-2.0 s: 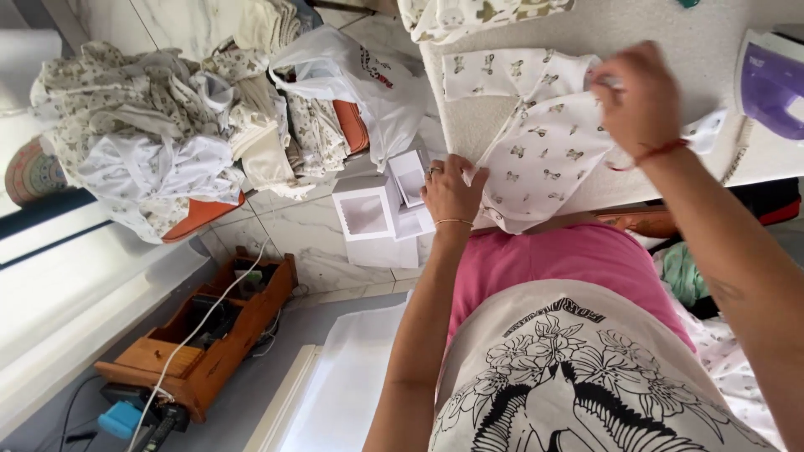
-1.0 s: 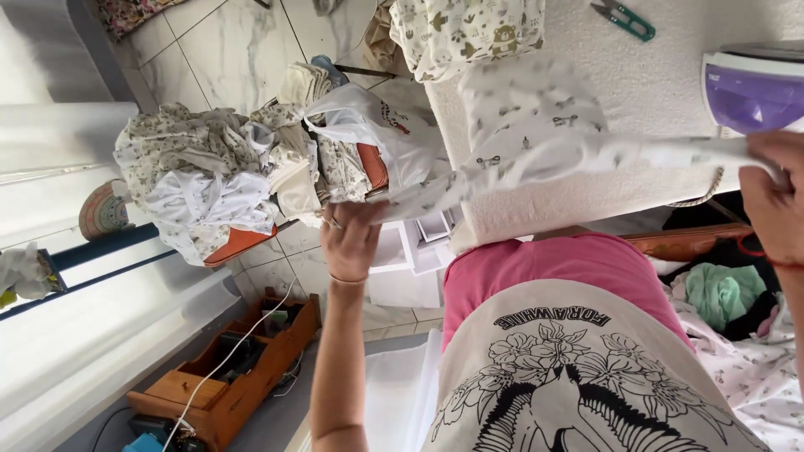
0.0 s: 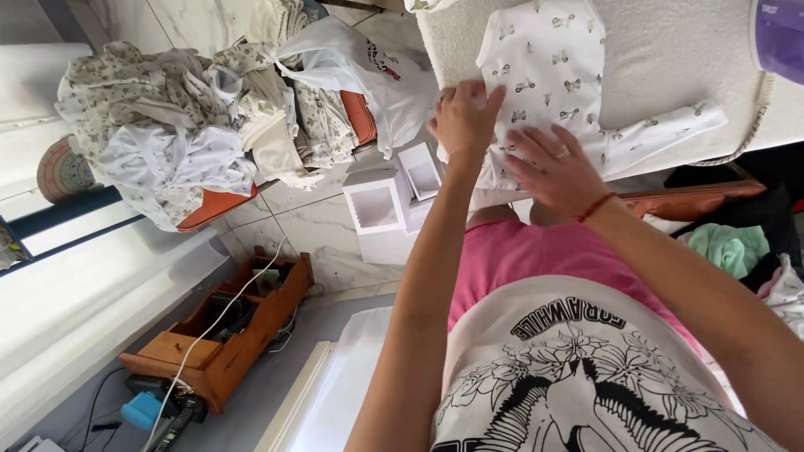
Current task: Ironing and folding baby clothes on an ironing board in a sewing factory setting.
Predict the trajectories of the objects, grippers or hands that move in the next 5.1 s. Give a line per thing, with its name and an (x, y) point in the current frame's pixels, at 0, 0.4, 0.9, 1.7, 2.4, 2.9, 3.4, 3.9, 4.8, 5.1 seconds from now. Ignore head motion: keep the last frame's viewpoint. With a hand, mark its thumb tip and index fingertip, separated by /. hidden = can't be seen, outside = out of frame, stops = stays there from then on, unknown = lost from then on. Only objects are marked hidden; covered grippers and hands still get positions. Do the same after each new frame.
white printed baby bodysuit: (546, 90) (545, 81) (546, 98) (548, 93) (553, 92) (550, 91) (543, 91) (552, 90) (557, 106) (557, 124)
left hand: (499, 87)/(487, 94) (535, 101)/(542, 82) (603, 194)/(617, 152) (513, 173)/(505, 176) (424, 152)/(403, 152) (420, 146)/(422, 152) (565, 207)/(556, 179) (536, 180)/(540, 162) (503, 67)/(503, 52) (475, 107)/(503, 94)
right hand: (522, 171)/(513, 161) (534, 167)/(530, 141) (697, 124)/(727, 123) (583, 176)/(577, 155) (495, 178)/(486, 167) (489, 179)/(478, 154) (566, 149)/(556, 144) (573, 159)/(580, 135) (585, 49)/(606, 39) (613, 90)/(600, 88)

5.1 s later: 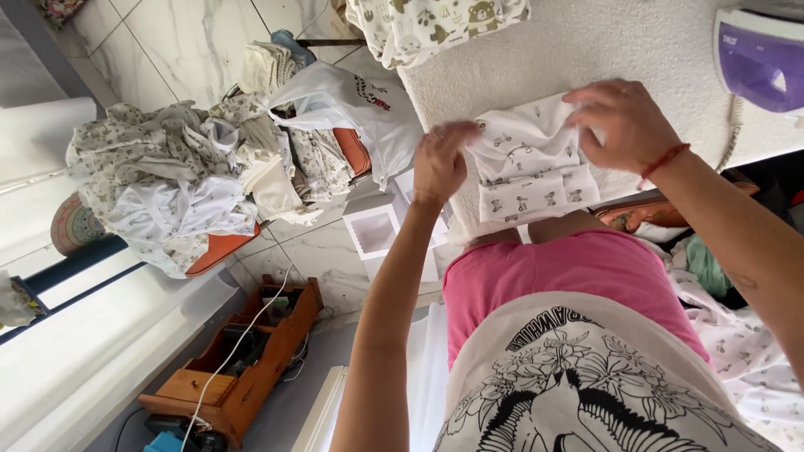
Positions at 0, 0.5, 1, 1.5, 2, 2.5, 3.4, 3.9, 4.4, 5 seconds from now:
white printed baby bodysuit: (533, 157) (537, 160) (535, 161) (536, 190) (538, 200) (524, 158) (533, 152) (518, 160) (523, 148) (524, 155)
left hand: (452, 148)/(477, 135) (487, 140)/(477, 130) (465, 150)/(486, 148) (491, 203)/(500, 202) (497, 208)/(492, 189) (468, 197)/(460, 189) (476, 148)/(462, 144) (463, 178)/(453, 171) (488, 185)/(475, 186) (493, 163)/(472, 170)
right hand: (582, 124)/(569, 121) (564, 139)/(560, 122) (558, 130)/(571, 115) (582, 189)/(580, 187) (571, 194)/(573, 172) (595, 168)/(601, 151) (575, 119)/(588, 114) (569, 150)/(578, 121) (576, 163)/(589, 165) (563, 140)/(590, 129)

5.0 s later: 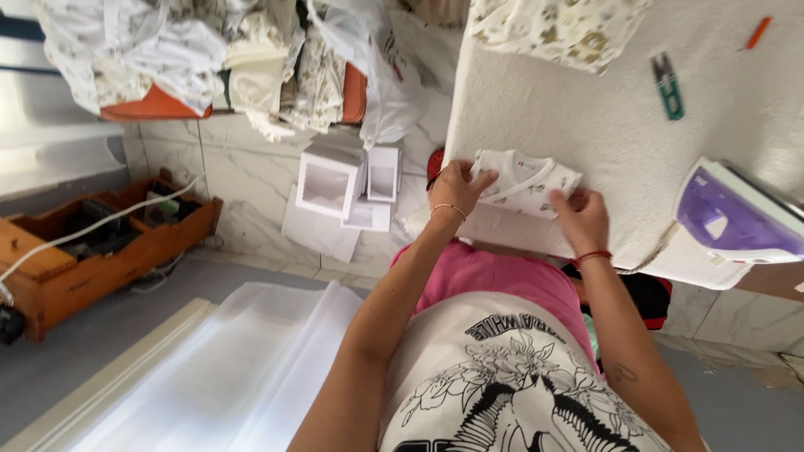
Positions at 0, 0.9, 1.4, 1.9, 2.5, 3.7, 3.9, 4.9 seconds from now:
white printed baby bodysuit: (525, 182) (715, 15) hidden hidden (644, 66) stops
white printed baby bodysuit: (144, 50) (144, 50) (144, 50) (121, 28) (333, 168) (466, 185) (450, 185) (456, 228)
left hand: (498, 175)/(472, 171) (547, 156)/(553, 144) (218, 98)/(213, 96) (76, 20)/(27, 10) (248, 148)/(255, 138) (436, 273)/(431, 255) (431, 262)/(434, 251) (442, 293)/(432, 272)
right hand: (554, 188)/(572, 191) (664, 52)/(696, 13) (613, 129)/(613, 139) (384, 159)/(383, 145) (323, 182)/(335, 204) (463, 252)/(462, 271) (451, 259)/(452, 277) (457, 286)/(455, 271)

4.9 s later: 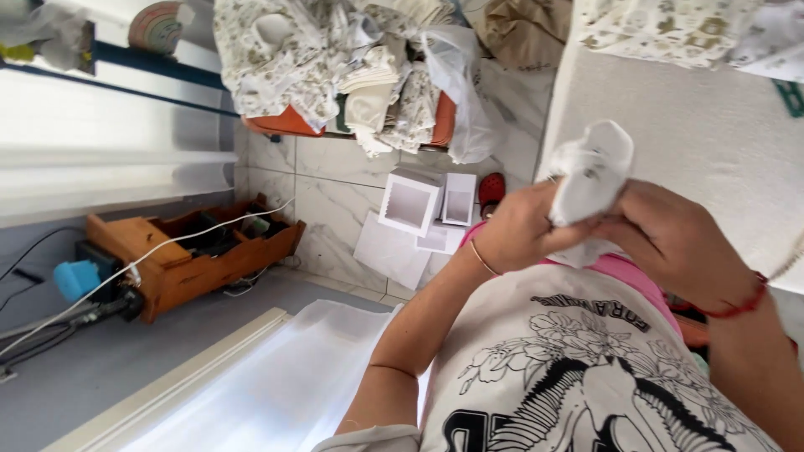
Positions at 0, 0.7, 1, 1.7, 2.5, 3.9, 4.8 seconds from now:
white printed baby bodysuit: (590, 182) (646, 183) (739, 216) (672, 148) (660, 167) (657, 178) (680, 175)
left hand: (589, 225)/(574, 213) (582, 205)/(581, 179) (616, 177)/(607, 155) (616, 208)/(614, 211) (633, 217)/(632, 217) (604, 218)/(614, 217) (657, 208)/(677, 160)

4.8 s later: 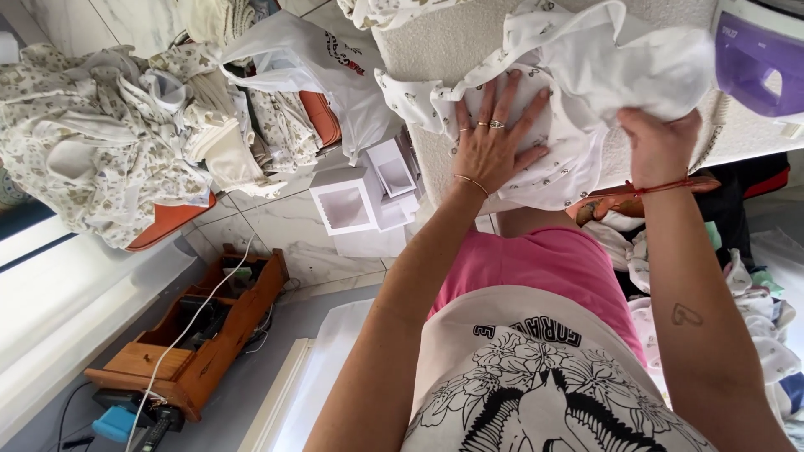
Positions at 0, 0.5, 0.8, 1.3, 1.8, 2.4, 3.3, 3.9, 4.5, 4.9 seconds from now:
white printed baby bodysuit: (559, 100) (537, 110) (538, 110) (543, 113) (537, 126) (547, 117) (537, 100) (537, 103) (536, 112) (542, 117)
purple and white iron: (760, 60) (768, 56) (765, 60) (769, 114) (687, 201) (691, 202) (551, 194) (537, 199) (555, 183) (574, 249)
left hand: (551, 149)/(544, 94) (566, 188)/(578, 189) (565, 185)/(558, 165) (501, 159)/(505, 150) (516, 187)/(521, 191) (563, 204)/(564, 189) (476, 144)/(468, 141) (471, 151)/(470, 151) (481, 153)/(482, 153) (484, 151)/(483, 145)
right hand: (618, 112)/(640, 99) (764, 100)/(791, 100) (760, 91)/(788, 101) (786, 113)/(763, 142) (682, 205)/(718, 202) (669, 205)/(687, 186) (531, 183)/(568, 186) (510, 189)/(547, 186) (532, 164)/(571, 168) (543, 212)/(585, 213)

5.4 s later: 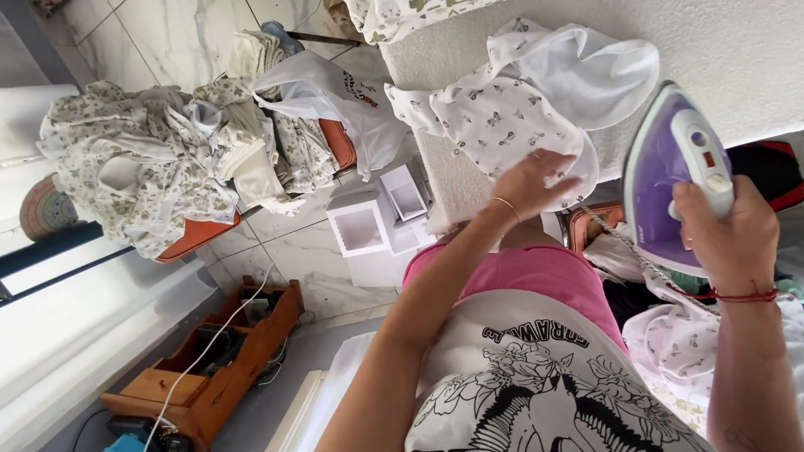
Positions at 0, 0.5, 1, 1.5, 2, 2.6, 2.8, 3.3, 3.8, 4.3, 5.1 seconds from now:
white printed baby bodysuit: (528, 116) (527, 103) (512, 95) (511, 98) (513, 96) (534, 96) (543, 95) (549, 99) (527, 97) stops
purple and white iron: (681, 178) (520, 122) (513, 135) (489, 141) (487, 136) (492, 141) (499, 148) (522, 143) (504, 120) (491, 134) (467, 123)
left hand: (579, 180)/(577, 158) (457, 63)/(446, 55) (437, 107)/(421, 116) (424, 114)/(415, 119) (406, 107)/(408, 124) (412, 98)/(408, 87) (536, 85)/(535, 94) (542, 91)/(551, 90) (411, 126)/(415, 112) (375, 177)/(377, 164) (388, 169)/(392, 158)
right hand: (682, 189)/(697, 209) (512, 130)/(537, 126) (503, 147)/(538, 145) (478, 157)/(517, 151) (472, 152)/(512, 147) (475, 151)/(514, 150) (478, 153)/(510, 152) (490, 154)/(523, 144) (489, 141)/(525, 130) (473, 152)/(512, 150) (451, 137)/(489, 130)

